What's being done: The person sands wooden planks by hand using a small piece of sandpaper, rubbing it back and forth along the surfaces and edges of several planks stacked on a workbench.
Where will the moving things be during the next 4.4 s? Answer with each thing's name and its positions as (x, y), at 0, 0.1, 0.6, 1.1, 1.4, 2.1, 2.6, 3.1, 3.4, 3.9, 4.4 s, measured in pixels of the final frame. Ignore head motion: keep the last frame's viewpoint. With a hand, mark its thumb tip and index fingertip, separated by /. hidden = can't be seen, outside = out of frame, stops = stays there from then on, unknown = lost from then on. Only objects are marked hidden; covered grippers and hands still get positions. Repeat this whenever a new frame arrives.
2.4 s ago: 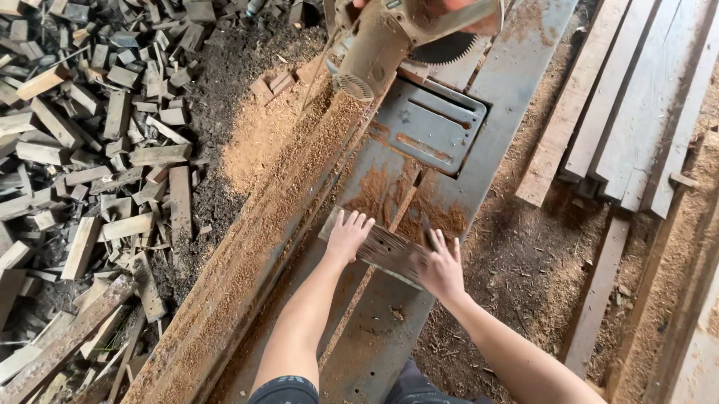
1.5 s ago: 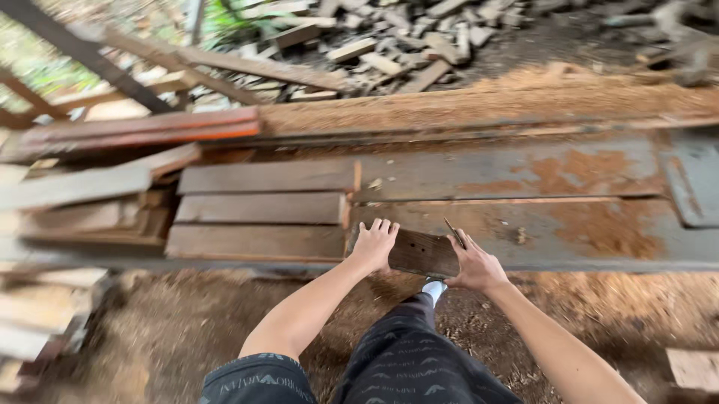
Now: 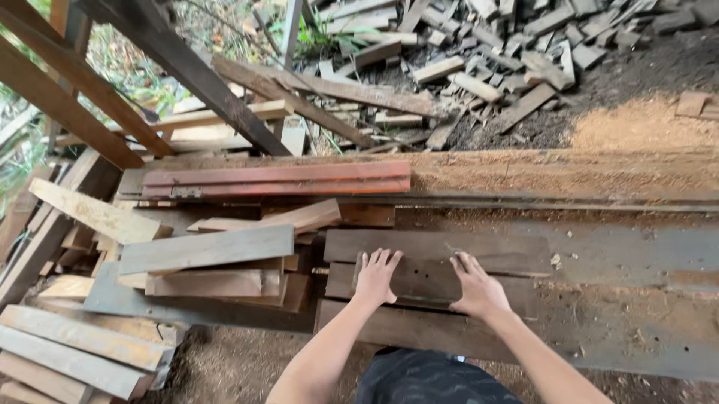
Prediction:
small dark piece of sandpaper: (453, 250) (454, 254) (452, 257) (482, 283) (480, 264) (404, 290) (423, 282) (449, 264) (397, 290) (402, 297) (419, 294)
right hand: (451, 306)/(455, 254) (451, 313)/(455, 261) (451, 317)/(455, 264) (481, 289)/(498, 272) (476, 278)/(484, 278) (419, 316)/(408, 288) (439, 310)/(420, 282) (457, 300)/(448, 266) (417, 311)/(403, 281) (423, 321)/(405, 293) (441, 316)/(425, 290)

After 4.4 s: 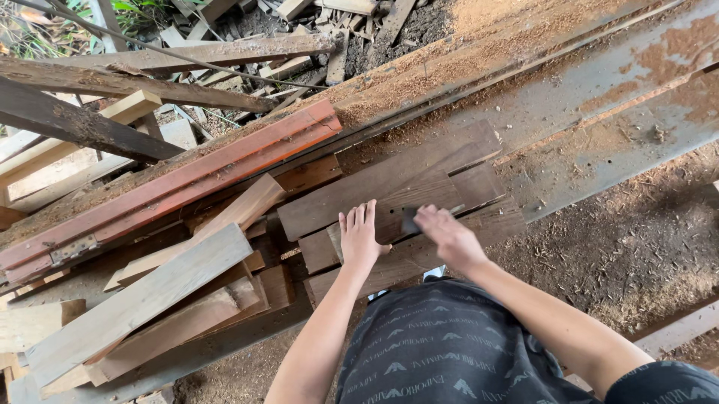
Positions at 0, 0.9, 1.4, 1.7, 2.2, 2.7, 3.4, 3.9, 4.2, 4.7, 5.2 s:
small dark piece of sandpaper: (415, 220) (411, 195) (427, 186) (397, 222) (404, 223) (411, 215) (430, 192) (429, 213) (438, 198) (443, 186) (439, 194)
right hand: (443, 228)/(419, 214) (434, 214)/(411, 195) (444, 208)/(428, 188) (424, 238)/(400, 218) (434, 231)/(408, 214) (436, 225)/(417, 209) (456, 213)/(435, 189) (457, 230)/(435, 211) (461, 220)/(442, 195) (454, 219)/(446, 186) (454, 226)/(448, 195)

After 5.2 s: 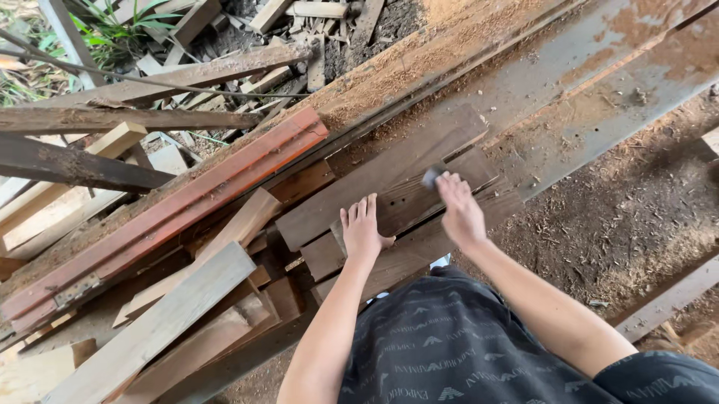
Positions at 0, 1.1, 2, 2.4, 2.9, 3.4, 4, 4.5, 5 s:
stack of short dark wooden planks with holes: (395, 208) (398, 206) (405, 202) stops
small dark piece of sandpaper: (435, 177) (400, 209) (371, 227) (379, 201) (393, 193) (373, 203) (345, 238) (347, 242) (371, 221)
left hand: (391, 243)/(372, 195) (393, 245)/(374, 197) (370, 260)/(339, 218) (370, 260)/(339, 218) (365, 262)/(337, 215) (364, 263)/(337, 219) (361, 265)/(334, 223) stops
right hand: (454, 206)/(443, 177) (428, 226)/(402, 206) (400, 239)/(371, 226) (406, 220)/(383, 197) (415, 219)/(396, 193) (396, 226)/(378, 203) (367, 252)/(345, 229) (382, 253)/(359, 231) (400, 248)/(378, 223)

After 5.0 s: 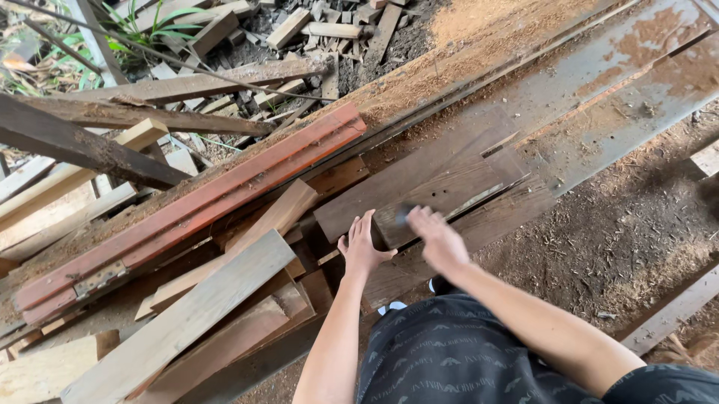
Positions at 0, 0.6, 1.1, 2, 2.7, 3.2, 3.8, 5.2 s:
small dark piece of sandpaper: (408, 214) (403, 223) (409, 220) (427, 205) (414, 204) (420, 199) (390, 223) (420, 192)
left hand: (395, 256)/(372, 211) (395, 259)/(373, 214) (361, 327)/(354, 289) (377, 280)/(371, 257) (369, 257)/(364, 237) (388, 228)/(359, 203) (397, 256)/(373, 213) (408, 253)/(382, 198)
right hand: (436, 240)/(415, 216) (432, 246)/(411, 223) (434, 241)/(410, 220) (448, 230)/(425, 208) (442, 229)/(417, 205) (441, 224)/(424, 198) (419, 238)/(397, 219) (444, 218)/(426, 196)

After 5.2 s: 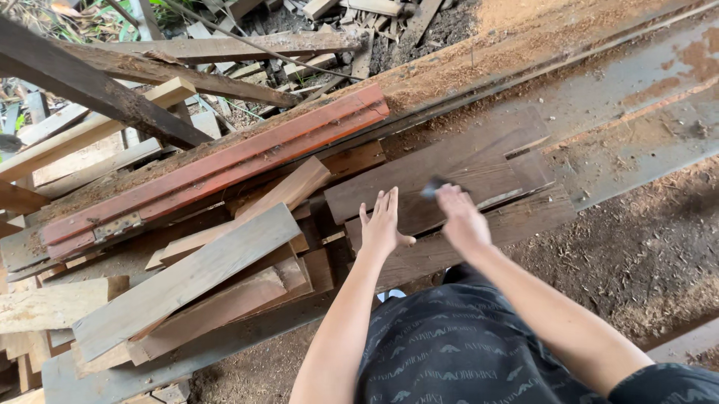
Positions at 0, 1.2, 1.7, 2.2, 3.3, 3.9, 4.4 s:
small dark piece of sandpaper: (436, 187) (417, 214) (430, 208) (431, 201) (469, 210) (571, 216) (547, 164)
left hand: (413, 247)/(395, 188) (408, 242)/(395, 194) (418, 241)/(396, 190) (419, 228)/(410, 183) (422, 230)/(410, 182) (427, 230)/(406, 182) (415, 223)/(401, 181)
right hand: (457, 217)/(442, 191) (442, 231)/(418, 213) (461, 222)/(435, 199) (461, 214)/(437, 194) (497, 223)/(474, 206) (572, 235)/(575, 216) (550, 183)/(555, 161)

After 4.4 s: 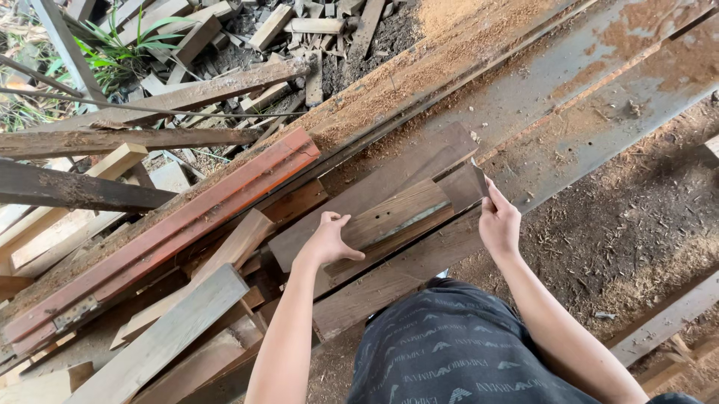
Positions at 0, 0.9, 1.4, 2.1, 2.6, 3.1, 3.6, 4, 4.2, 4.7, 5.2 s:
stack of short dark wooden planks with holes: (389, 223) (399, 207) (405, 223) (404, 226) (403, 227) (394, 231) (399, 235) (401, 228) (409, 224) (410, 224) (389, 235)
small dark piece of sandpaper: (480, 180) (437, 175) (417, 204) (441, 192) (441, 193) (423, 198) (434, 199) (429, 199) (417, 207) (450, 185) (444, 190)
left hand: (363, 260)/(346, 216) (374, 242)/(362, 218) (379, 256)/(370, 229) (379, 255)/(367, 228) (378, 257)/(365, 229) (374, 259)/(363, 233) (376, 259)/(363, 233) (381, 253)/(370, 229) (385, 251)/(373, 226) (388, 256)/(373, 230) (355, 272)/(337, 244)
right hand: (486, 198)/(487, 175) (457, 199)/(452, 175) (442, 223)/(415, 203) (458, 219)/(433, 197) (455, 225)/(435, 196) (435, 229)/(418, 200) (456, 224)/(434, 200) (454, 224)/(428, 201) (436, 234)/(417, 212) (472, 218)/(451, 188) (458, 221)/(440, 186)

